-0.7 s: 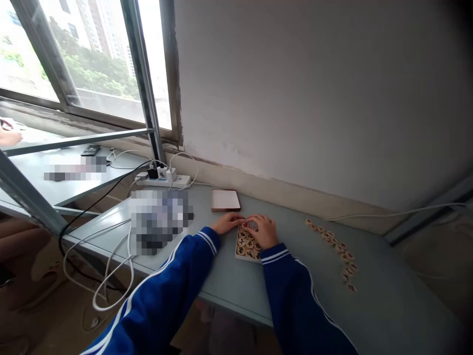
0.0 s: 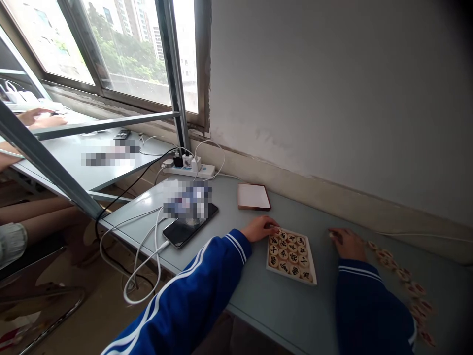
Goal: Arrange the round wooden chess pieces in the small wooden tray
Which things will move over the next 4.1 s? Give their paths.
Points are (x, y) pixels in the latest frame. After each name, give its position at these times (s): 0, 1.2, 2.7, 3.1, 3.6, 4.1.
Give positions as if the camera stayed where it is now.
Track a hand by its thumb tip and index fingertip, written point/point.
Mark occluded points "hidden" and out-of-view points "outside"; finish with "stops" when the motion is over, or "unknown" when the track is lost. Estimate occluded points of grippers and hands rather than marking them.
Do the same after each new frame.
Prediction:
black smartphone: (190, 225) (190, 225) (190, 225) (190, 225) (189, 224) (135, 216)
round wooden chess piece: (333, 236) (288, 234) stops
round wooden chess piece: hidden hidden hidden (365, 246) (349, 244) (342, 242)
left hand: (279, 230)/(280, 228) (276, 227)/(279, 227) (277, 237)/(277, 223) (213, 235)/(199, 211) (193, 236)/(178, 213) (146, 228)/(120, 213)
right hand: (333, 235)/(329, 229) (294, 230)/(290, 220) (346, 238)/(349, 229) (364, 248)/(358, 240) (348, 245)/(341, 240) (339, 240)/(335, 234)

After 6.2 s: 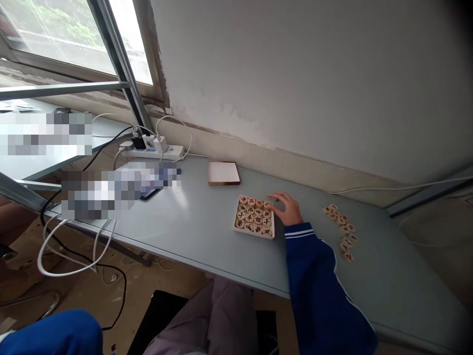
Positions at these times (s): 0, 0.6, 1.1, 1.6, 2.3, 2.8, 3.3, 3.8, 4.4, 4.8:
round wooden chess piece: (327, 209) (323, 208) (294, 204) (281, 197) (273, 198) stops
round wooden chess piece: hidden hidden (334, 208) (334, 208) (334, 208) (320, 207) (277, 196) (252, 197) stops
round wooden chess piece: hidden hidden hidden hidden hidden hidden (333, 213) (333, 213) (296, 211) (270, 200)
round wooden chess piece: hidden hidden hidden hidden hidden hidden (339, 214) (339, 214) (303, 210) (300, 207)
right hand: (271, 203)/(270, 196) (316, 210)/(312, 203) (294, 204)/(294, 202) (279, 198)/(279, 194) (289, 194)/(286, 189) (321, 209)/(318, 203) (280, 198)/(279, 193) (291, 200)/(289, 192) (297, 209)/(296, 206) (267, 203)/(265, 199)

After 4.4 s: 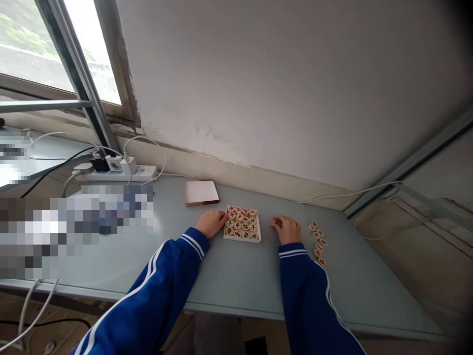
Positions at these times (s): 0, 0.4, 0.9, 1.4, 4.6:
black smartphone: (31, 240) (31, 240) (31, 240) (31, 240) (23, 246)
round wooden chess piece: (274, 224) (250, 217) (239, 217) (239, 217) hidden
round wooden chess piece: (280, 223) (277, 221) (275, 222) (255, 219) hidden
left hand: (228, 214)/(223, 221) (228, 215)/(224, 221) (228, 216)/(223, 223) (227, 216)/(223, 223) (37, 261)/outside
right hand: (275, 222)/(273, 219) (247, 220)/(244, 216) (275, 221)/(273, 217) (258, 219)/(259, 210) (232, 233)/(229, 222)

